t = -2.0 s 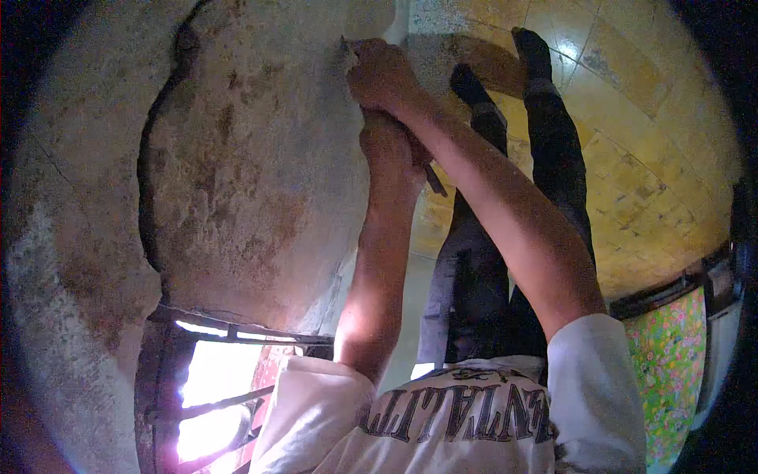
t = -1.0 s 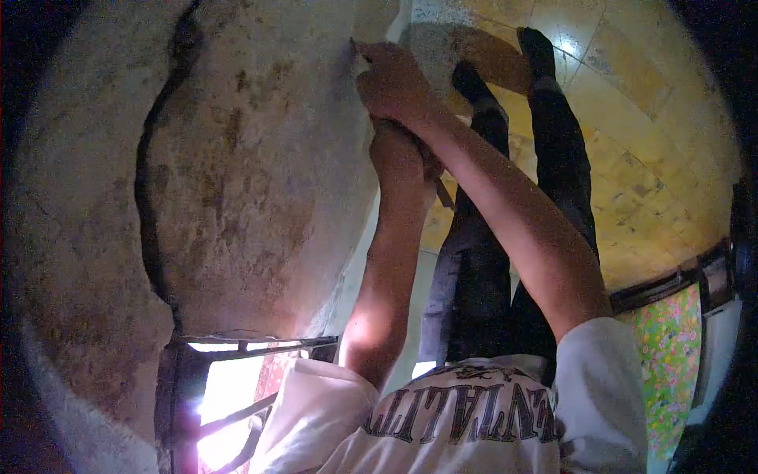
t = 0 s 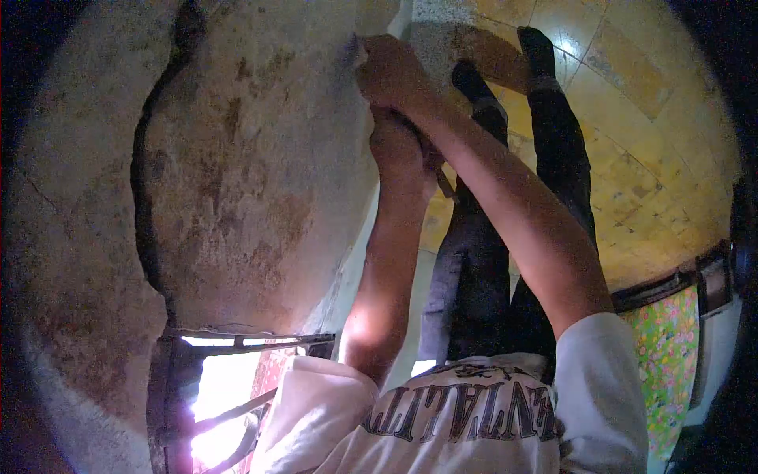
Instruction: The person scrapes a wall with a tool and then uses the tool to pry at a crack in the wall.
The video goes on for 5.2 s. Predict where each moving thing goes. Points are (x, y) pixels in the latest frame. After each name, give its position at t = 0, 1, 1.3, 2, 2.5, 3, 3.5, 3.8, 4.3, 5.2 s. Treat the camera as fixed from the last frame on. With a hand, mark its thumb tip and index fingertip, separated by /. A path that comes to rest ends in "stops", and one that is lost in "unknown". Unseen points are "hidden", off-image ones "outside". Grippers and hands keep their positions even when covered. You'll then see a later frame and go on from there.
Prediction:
metal scraper with dark handle: (362, 49) (365, 37) (365, 39) (363, 73) (363, 58) (371, 59) (369, 58) (374, 68) (386, 66) (381, 58)
thin metal chisel: (444, 184) (448, 174) (449, 172) (420, 188) (417, 192) (442, 193) (445, 188) (415, 176) (401, 170) hidden
left hand: (383, 99)/(410, 99) (378, 86)/(419, 93) (384, 87)/(411, 87) (352, 104)/(388, 113) (359, 108)/(392, 121) (382, 100)/(412, 107) (389, 98)/(414, 106) (379, 95)/(401, 108) (378, 105)/(400, 118) (360, 52)/(382, 48)
right hand: (364, 67)/(365, 50) (367, 53)/(368, 31) (366, 70)/(362, 48) (351, 82)/(356, 39) (363, 68)/(363, 41) (369, 66)/(367, 39) (369, 66)/(363, 43) (363, 82)/(368, 65) (387, 104)/(387, 80) (393, 79)/(385, 37)

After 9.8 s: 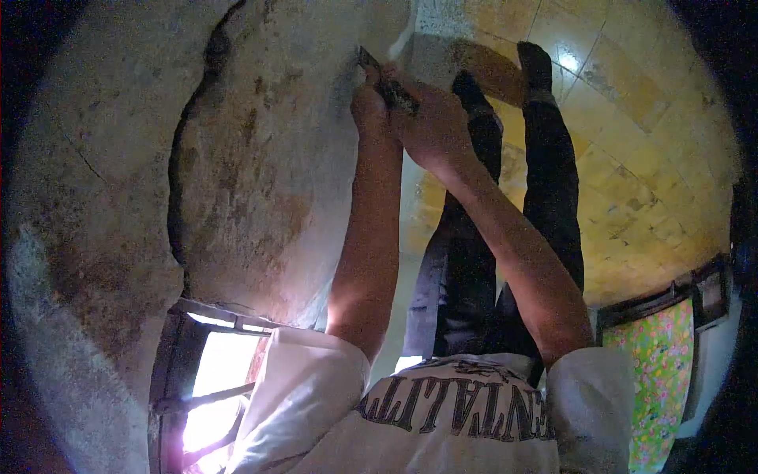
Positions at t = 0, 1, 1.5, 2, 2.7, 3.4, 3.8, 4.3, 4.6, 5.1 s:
metal scraper with dark handle: (387, 85) (385, 87) (377, 96) (377, 90) (379, 99) (374, 102) (369, 100) (365, 92) stops
left hand: (366, 70)/(387, 69) (364, 68)/(386, 69) (361, 74)/(381, 73) (364, 71)/(387, 73) (371, 87)/(399, 82) (377, 118)/(395, 115) (370, 109)/(395, 108) (364, 101)/(386, 100) unknown
right hand: (391, 106)/(386, 77) (388, 102)/(383, 72) (381, 113)/(377, 86) (379, 101)/(376, 76) (391, 119)/(387, 97) (373, 118)/(370, 88) (367, 117)/(363, 84) (368, 105)/(364, 85) (366, 103)/(366, 88) (370, 99)/(371, 85)

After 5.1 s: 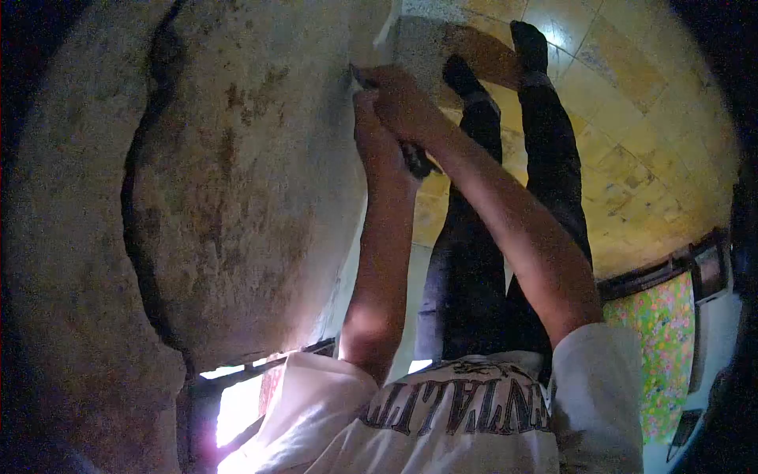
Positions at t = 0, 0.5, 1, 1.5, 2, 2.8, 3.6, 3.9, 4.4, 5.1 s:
metal scraper with dark handle: (364, 84) (358, 85) (361, 81) (353, 93) (361, 77) (376, 110) (350, 116) (349, 117) (356, 106) (359, 90)
thin metal chisel: hidden hidden hidden hidden hidden (430, 199) (399, 217) (401, 217) (415, 215) (420, 198)
right hand: (365, 93)/(364, 76) (357, 92)/(357, 78) (357, 85)/(356, 72) (355, 104)/(355, 86) (362, 89)/(359, 74) (372, 120)/(366, 86) (345, 123)/(341, 98) (348, 123)/(342, 102) (356, 124)/(352, 98) (356, 106)/(354, 84)

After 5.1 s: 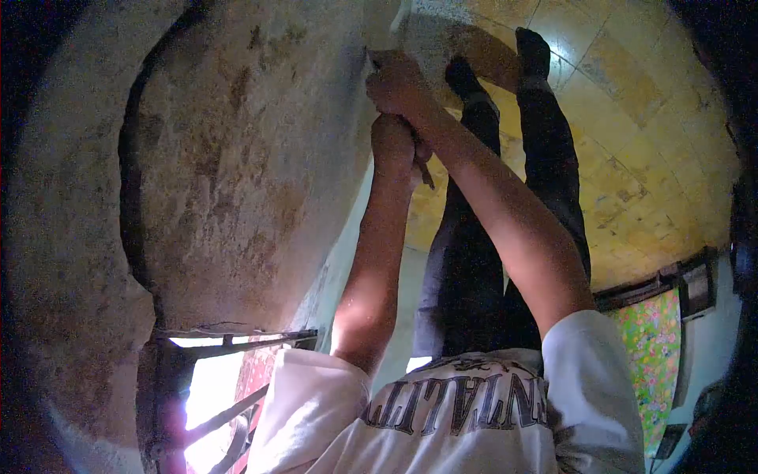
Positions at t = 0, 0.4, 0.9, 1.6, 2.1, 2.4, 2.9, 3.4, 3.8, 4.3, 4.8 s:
metal scraper with dark handle: (374, 64) (373, 74) (373, 63) (373, 63) (382, 40) (381, 47) (375, 66) (377, 57) stops
thin metal chisel: (426, 175) (432, 188) (435, 177) (436, 183) (444, 156) (442, 166) (448, 180) (445, 169) (454, 173) (440, 172) (448, 168)
left hand: (396, 110)/(412, 113) (403, 113)/(418, 115) (402, 108)/(419, 111) (406, 107)/(423, 107) (408, 90)/(427, 90) (407, 98)/(424, 100) (410, 107)/(427, 103) (402, 99)/(422, 107) (407, 101)/(429, 110) (406, 103)/(421, 105) (406, 102)/(425, 103)
right hand: (370, 80)/(369, 60) (369, 83)/(370, 61) (372, 79)/(369, 60) (372, 76)/(370, 53) (381, 56)/(382, 37) (377, 63)/(377, 47) (380, 77)/(376, 59) (375, 76)/(376, 57) (379, 79)/(379, 63) (377, 76)/(375, 54) (376, 76)/(379, 57)

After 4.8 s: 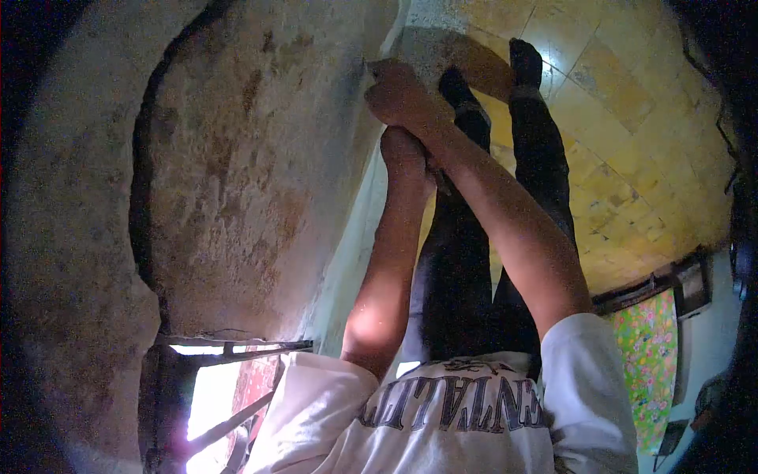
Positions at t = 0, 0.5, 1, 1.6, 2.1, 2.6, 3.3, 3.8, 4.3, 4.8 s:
metal scraper with dark handle: (372, 75) (370, 77) (372, 76) (367, 76) (367, 73) (369, 63) (367, 64) (367, 57) stops
right hand: (371, 91)/(373, 72) (371, 101)/(369, 80) (371, 93)/(373, 76) (372, 91)/(372, 73) (372, 91)/(369, 68) (369, 79)/(369, 60) stops

